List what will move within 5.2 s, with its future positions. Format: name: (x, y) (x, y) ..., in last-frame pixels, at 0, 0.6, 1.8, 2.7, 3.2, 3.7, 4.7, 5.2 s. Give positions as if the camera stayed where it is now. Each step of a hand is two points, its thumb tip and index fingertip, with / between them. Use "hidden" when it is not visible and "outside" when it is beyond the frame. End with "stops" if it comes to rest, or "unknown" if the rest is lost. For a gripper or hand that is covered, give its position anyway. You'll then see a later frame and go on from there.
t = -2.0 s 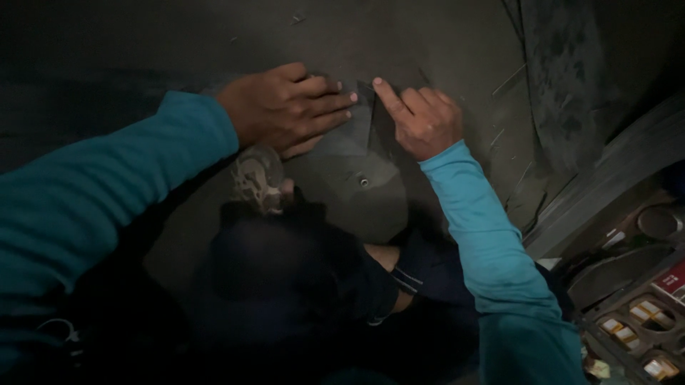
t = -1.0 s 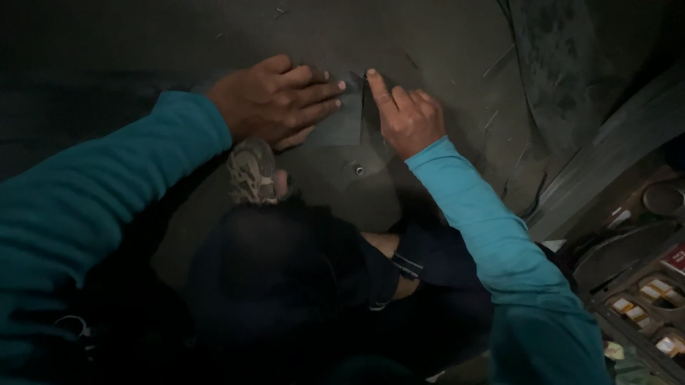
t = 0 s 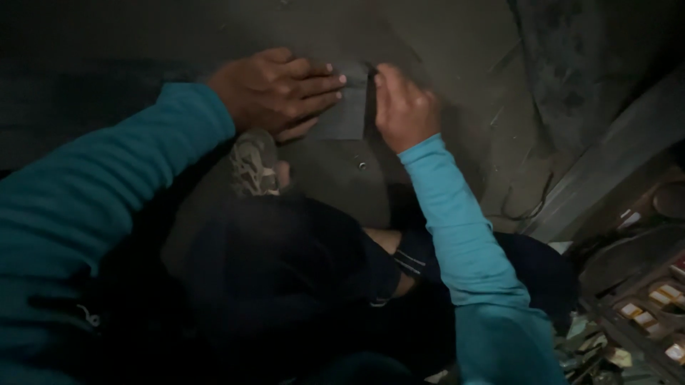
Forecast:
long gray sheet strip: (334, 118) (376, 38) (365, 29) (383, 39) (384, 37) (380, 66) (376, 67) (376, 72)
cutter blade with yellow grip: (371, 71) (405, 59) (405, 47) (402, 63) (427, 61) (405, 9) (390, 7) (390, 11)
left hand: (310, 117)/(334, 88) (355, 45)/(359, 2) (355, 66)/(390, 35) (368, 66)/(399, 36) (363, 65)/(390, 33) (355, 81)/(377, 54) (355, 83)/(373, 58) (355, 85)/(373, 58)
right hand: (381, 79)/(382, 67) (403, 73)/(411, 61) (399, 59)/(416, 41) (390, 73)/(406, 65) (428, 73)/(432, 62) (422, 9)/(423, 2) (417, 5)/(410, 1) (414, 12)/outside

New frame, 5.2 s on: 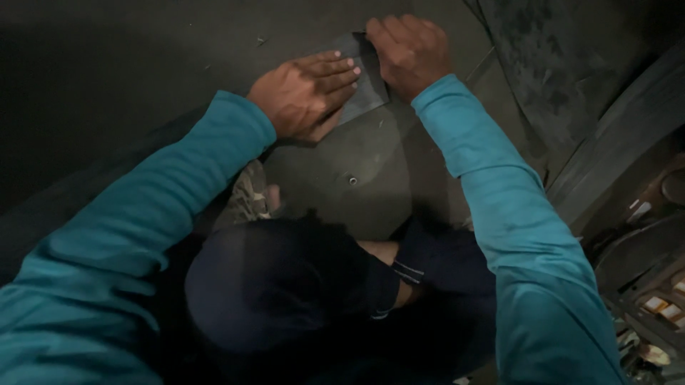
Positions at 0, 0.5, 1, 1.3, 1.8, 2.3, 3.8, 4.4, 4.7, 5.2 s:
long gray sheet strip: (355, 94) (351, 93) (347, 96) (355, 109) (410, 224) (438, 282) (419, 263) (430, 268) (420, 279) (411, 273)
cutter blade with yellow grip: (362, 37) (370, 39) (370, 48) (391, 76) (415, 132) stops
left hand: (338, 109)/(351, 83) (336, 110)/(350, 81) (329, 115)/(346, 84) (338, 120)/(358, 61) (429, 213)/(399, 177) (459, 277)/(443, 251) (445, 234)/(427, 205) (460, 243)/(437, 203) (448, 263)/(423, 225) (438, 247)/(419, 220)
right hand: (382, 35)/(372, 26) (382, 44)/(382, 39) (380, 63)/(380, 49) (395, 85)/(401, 65) (469, 186)/(447, 188) (467, 247)/(453, 252) (458, 239)/(460, 239) (490, 240)/(479, 227) (468, 248)/(465, 233) (457, 241)/(466, 249)

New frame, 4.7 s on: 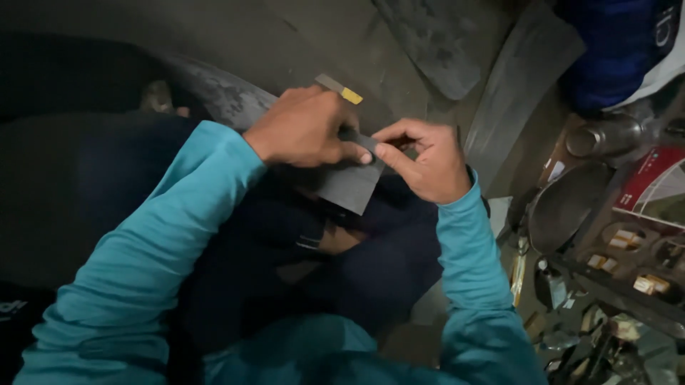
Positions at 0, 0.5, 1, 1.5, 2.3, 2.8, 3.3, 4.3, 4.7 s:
long gray sheet strip: (345, 182) (337, 180) (351, 122) (340, 129) (348, 149) (354, 139) (368, 160) (355, 133) (353, 112)
left hand: (364, 159)/(343, 135) (359, 154)/(342, 136) (369, 94)/(344, 78) (361, 83)/(336, 81) (383, 115)/(363, 104) (380, 98)/(345, 100) (389, 122)/(368, 107) (383, 84)/(361, 81) (372, 65)/(341, 55)
right hand: (380, 147)/(377, 136) (370, 142)/(376, 143) (401, 151)/(386, 142) (367, 159)/(366, 162) (367, 180)/(375, 177) (387, 164)/(381, 152) (377, 164)/(375, 148) (379, 125)/(384, 132) (408, 142)/(417, 136)

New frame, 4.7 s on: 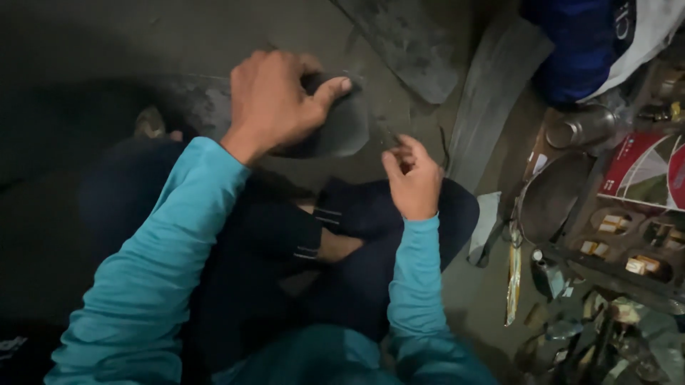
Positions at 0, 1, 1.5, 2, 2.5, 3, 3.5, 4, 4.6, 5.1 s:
long gray sheet strip: (334, 126) (252, 70) (250, 78) (255, 78) (263, 76) (269, 79) (270, 77) (275, 78) (267, 75) (328, 120)
cutter blade with yellow grip: hidden (329, 108) (299, 75) (289, 69) (291, 69) (289, 69) (292, 67) (294, 66) (338, 88) (332, 74)
left hand: (346, 82)/(318, 75) (252, 20)/(228, 17) (238, 25)/(220, 19) (236, 21)/(225, 21) (267, 44)/(232, 28) (262, 42)/(237, 30) (270, 43)/(239, 26) (271, 46)/(237, 24) (284, 37)/(247, 23) (352, 91)/(305, 79)
right hand: (389, 151)/(397, 145) (318, 110)/(330, 104) (290, 79)/(298, 79) (288, 82)/(295, 84) (289, 80)/(296, 87) (288, 82)/(294, 80) (291, 88)/(297, 77) (290, 98)/(299, 77) (342, 95)/(349, 89) (375, 128)/(367, 130)

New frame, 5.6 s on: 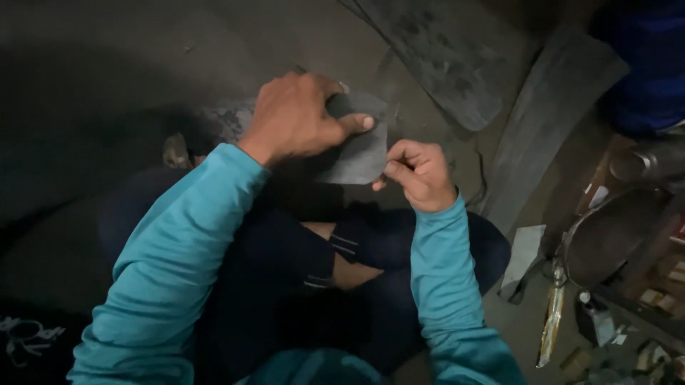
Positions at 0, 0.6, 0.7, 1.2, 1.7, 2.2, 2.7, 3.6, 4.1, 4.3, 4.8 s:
long gray sheet strip: (348, 153) (364, 129) (362, 132) (354, 151) (350, 164) (347, 171) (357, 162) (352, 148) (358, 160) stops
left hand: (369, 123)/(340, 103) (378, 110)/(336, 99) (385, 123)/(348, 90) (387, 137)/(353, 100) (385, 150)/(356, 116) (384, 162)/(363, 120) (390, 145)/(358, 110) (393, 134)/(360, 91) (395, 149)/(361, 115) (395, 151)/(364, 112) (396, 153)/(366, 117)
right hand: (386, 164)/(383, 168) (388, 147)/(398, 150) (388, 151)/(397, 153) (403, 154)/(393, 148) (381, 175)/(381, 161) (376, 159)/(363, 141) (400, 170)/(396, 157) (368, 174)/(377, 176) (397, 167)/(390, 168) (397, 174)/(391, 169) (389, 182)/(395, 180)

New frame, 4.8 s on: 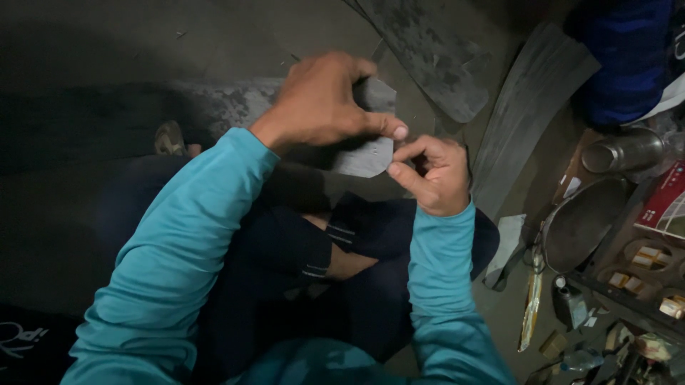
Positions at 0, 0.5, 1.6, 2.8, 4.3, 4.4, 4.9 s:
long gray sheet strip: (362, 148) (361, 148) (361, 152) (358, 139) (290, 110) stops
left hand: (400, 134)/(368, 99) (401, 137)/(358, 110) (401, 141)/(362, 103) (391, 125)/(363, 95) (301, 93)/(274, 65) stops
right hand: (391, 164)/(397, 162) (390, 170)/(392, 162) (423, 135)/(431, 136) (390, 154)/(383, 150) (334, 98)/(336, 83) (334, 101)/(334, 82) (333, 108)/(331, 84)

